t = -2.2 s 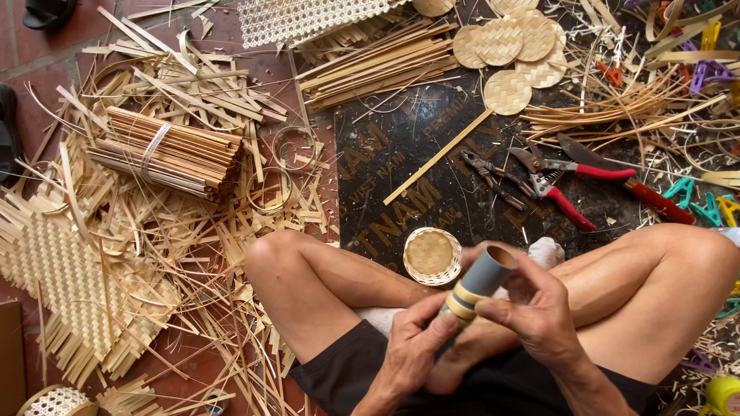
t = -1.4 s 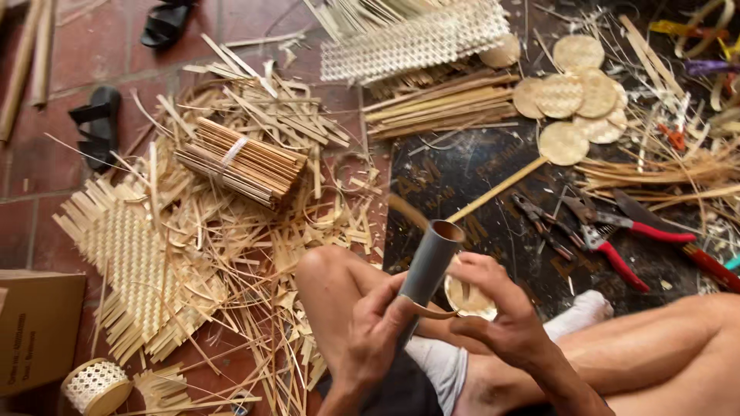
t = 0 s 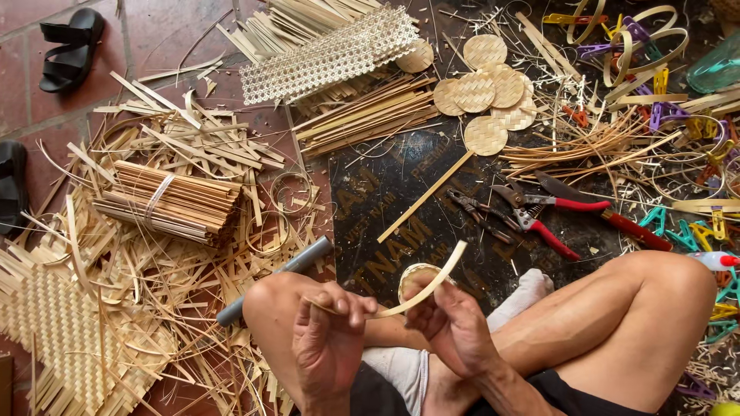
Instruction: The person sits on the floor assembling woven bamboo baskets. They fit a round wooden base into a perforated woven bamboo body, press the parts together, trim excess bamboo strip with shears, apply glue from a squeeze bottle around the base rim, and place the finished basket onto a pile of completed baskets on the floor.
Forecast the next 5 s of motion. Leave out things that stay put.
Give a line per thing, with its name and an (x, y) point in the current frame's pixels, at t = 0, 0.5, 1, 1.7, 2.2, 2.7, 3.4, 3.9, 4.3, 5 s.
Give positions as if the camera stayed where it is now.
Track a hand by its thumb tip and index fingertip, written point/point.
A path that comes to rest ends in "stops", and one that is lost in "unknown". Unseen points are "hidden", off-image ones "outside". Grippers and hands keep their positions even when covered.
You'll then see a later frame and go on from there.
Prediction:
curved bamboo strip: (399, 310) (450, 343) (525, 298) (529, 297) (490, 299) (472, 316) (449, 323) (448, 323) (444, 323) (441, 317)
small woven bamboo basket: (423, 284) (423, 284) (423, 284) (440, 296) (437, 287) stops
left hand: (311, 312)/(326, 304) (353, 347)/(365, 342) (390, 311)/(387, 295) (428, 280)/(438, 260) (414, 283)/(406, 269) (403, 388)/(410, 372) (432, 336)/(437, 319) (434, 323)/(437, 309) (424, 325)/(429, 313) (429, 331)/(427, 328)
right hand: (444, 287)/(418, 282) (540, 300)/(520, 294) (637, 269)/(610, 276) (632, 280)/(611, 278) (588, 269)/(566, 271) (563, 296)/(536, 285) (472, 337)/(458, 316) (471, 335)/(457, 317) (469, 332)/(456, 317) (454, 319)/(450, 308)

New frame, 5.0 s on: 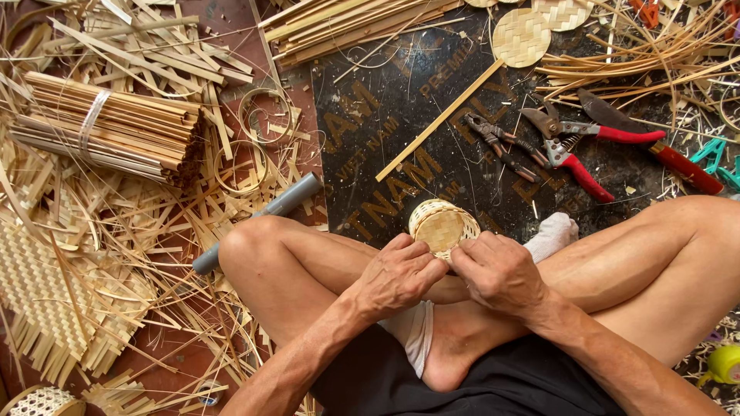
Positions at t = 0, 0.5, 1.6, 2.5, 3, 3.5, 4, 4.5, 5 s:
curved bamboo strip: (446, 262) (453, 265) (445, 298) (441, 309) (431, 284) (443, 304) (430, 278) (429, 264) (436, 249)
small woven bamboo basket: (444, 231) (444, 233) (449, 351) (436, 340) (437, 322) (450, 320) (446, 309) (436, 297) (439, 287)
left hand: (433, 277)/(431, 274) (434, 280)/(443, 266) (435, 401)/(450, 383) (442, 405)/(449, 369) (450, 381)/(454, 349) (443, 396)/(454, 372) (436, 367)/(451, 342) (438, 347)/(447, 325) (435, 329)/(450, 315)
right hand: (460, 264)/(457, 253) (461, 267)/(467, 257) (489, 392)/(487, 366) (483, 391)/(473, 364) (457, 294)/(461, 288) (453, 320)/(457, 295) (444, 280)/(443, 263) (458, 274)/(472, 276) (467, 279)/(469, 268)

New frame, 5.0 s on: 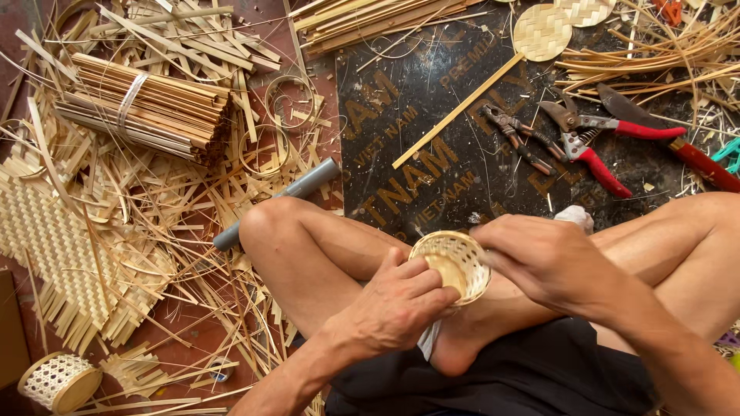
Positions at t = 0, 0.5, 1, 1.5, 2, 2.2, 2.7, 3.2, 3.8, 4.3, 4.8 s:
curved bamboo strip: (449, 235) (446, 275) (459, 281) (468, 323) (476, 347) (472, 344) (464, 337) (456, 323) (438, 328) (464, 318) (465, 298)
small woven bamboo basket: (450, 268) (451, 321) (459, 322) (465, 346) (467, 358) (467, 355) (463, 348) (468, 343) (470, 344) (472, 343) (466, 337)
left hand: (444, 312)/(460, 299) (444, 359)/(451, 338) (459, 369)/(457, 353) outside/(460, 392) outside outside outside/(456, 397) (474, 411)/(483, 391) (486, 403)/(485, 388) (486, 407)/(489, 392) (467, 393)/(479, 374)
right hand: (478, 263)/(480, 252) (485, 366)/(487, 346) (517, 369)/(492, 332) outside/(488, 385) outside/(504, 404) outside/(501, 397) (521, 412)/(503, 390) (494, 345)/(489, 310) (463, 328)/(466, 314) (504, 335)/(507, 323) (496, 358)/(493, 315)

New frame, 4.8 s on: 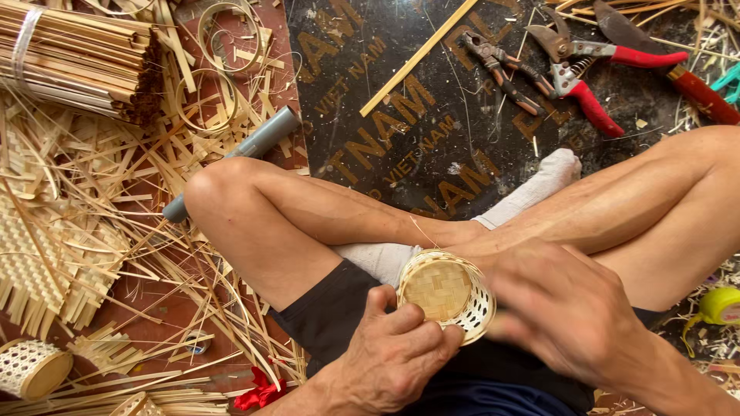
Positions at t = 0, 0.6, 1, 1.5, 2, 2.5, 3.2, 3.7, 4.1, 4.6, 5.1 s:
curved bamboo strip: (445, 257) (444, 271) (444, 292) (440, 292) (441, 290) (445, 292) (454, 285) (458, 279) (447, 263) (423, 261) (422, 282)
small woven bamboo basket: (446, 297) (447, 299) (444, 300) (441, 301) (440, 299) (445, 301) (452, 301) (458, 302) (452, 297) (427, 300) (423, 304)
left hand: (448, 352)/(460, 333) (435, 370)/(445, 346) (436, 360)/(437, 344) (434, 358)/(434, 343) (437, 349)/(435, 338) (439, 358)/(439, 346) (422, 378)/(423, 350) (425, 366)/(428, 348) (432, 363)/(421, 351) (419, 303)/(393, 268) (406, 297)/(395, 273)
right hand: (477, 318)/(474, 275) (499, 360)/(476, 333) (500, 366)/(478, 339) (503, 365)/(475, 340) (505, 363)/(477, 335) (514, 369)/(488, 346) (505, 379)/(480, 356) (508, 379)/(483, 358) (515, 365)/(490, 331) (468, 278)/(457, 250) (446, 284)/(444, 265)

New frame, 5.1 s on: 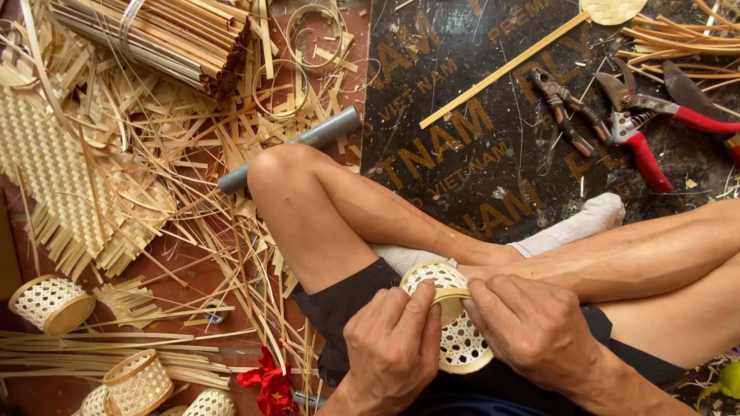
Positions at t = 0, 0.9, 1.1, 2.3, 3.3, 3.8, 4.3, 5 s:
curved bamboo strip: (451, 294) (434, 299) (429, 298) (439, 277) (442, 306) (459, 304) (458, 289) (465, 251)
small woven bamboo basket: (449, 315) (427, 324) (422, 327) (445, 314) (456, 306) (463, 301) (474, 338) (479, 296)
left hand: (433, 305)/(429, 280) (409, 320)/(409, 286) (413, 316)/(408, 291) (404, 339)/(422, 279) (474, 327)/(451, 276) (472, 312)/(469, 271) (441, 391)/(463, 279) (449, 220)/(476, 226)
right hand: (473, 301)/(475, 282) (457, 313)/(456, 291) (450, 311)/(447, 291) (455, 292)/(455, 275) (459, 346)/(456, 313) (453, 363)/(443, 338) (495, 319)/(506, 275) (485, 350)/(504, 305)

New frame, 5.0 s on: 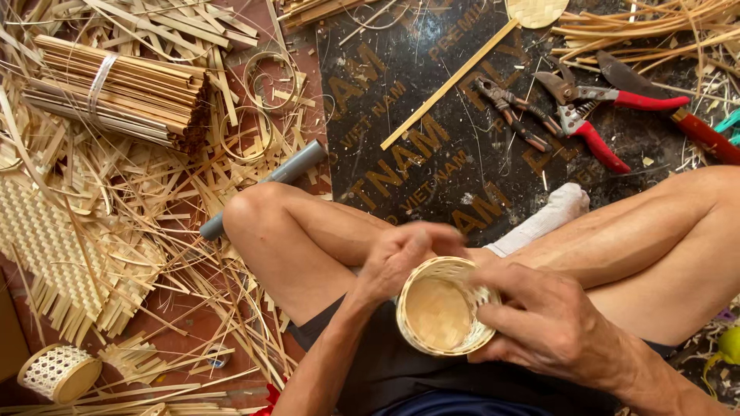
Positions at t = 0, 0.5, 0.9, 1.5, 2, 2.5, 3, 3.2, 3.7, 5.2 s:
curved bamboo strip: (442, 260) (442, 243) (439, 241) (447, 265) (388, 208) (345, 207) (339, 229) (337, 232) (337, 238) (335, 250)
small woven bamboo basket: (447, 306) (436, 211) (431, 207) (435, 217) (424, 213) stops
black and orange pliers: (516, 111) (516, 111) (516, 111) (516, 111) (516, 111) (512, 110) (432, 236) (427, 243) (425, 263) (419, 283)
left hand: (424, 231)/(453, 233) (425, 250)/(426, 245) (427, 252)/(421, 248) (426, 263)/(429, 257) (414, 269)/(414, 256) (361, 224)/(371, 216) (392, 234)/(397, 223) (394, 234)/(400, 222) (394, 249)/(399, 248) (392, 271)/(389, 270)
right hand: (476, 355)/(486, 308) (472, 249)/(465, 236) (462, 247)/(463, 245) (470, 273)/(470, 262) (500, 175)/(510, 143) (518, 144)/(526, 120) (463, 255)/(460, 232) (455, 256)/(452, 229) (448, 281)/(445, 274) (434, 301)/(431, 285)

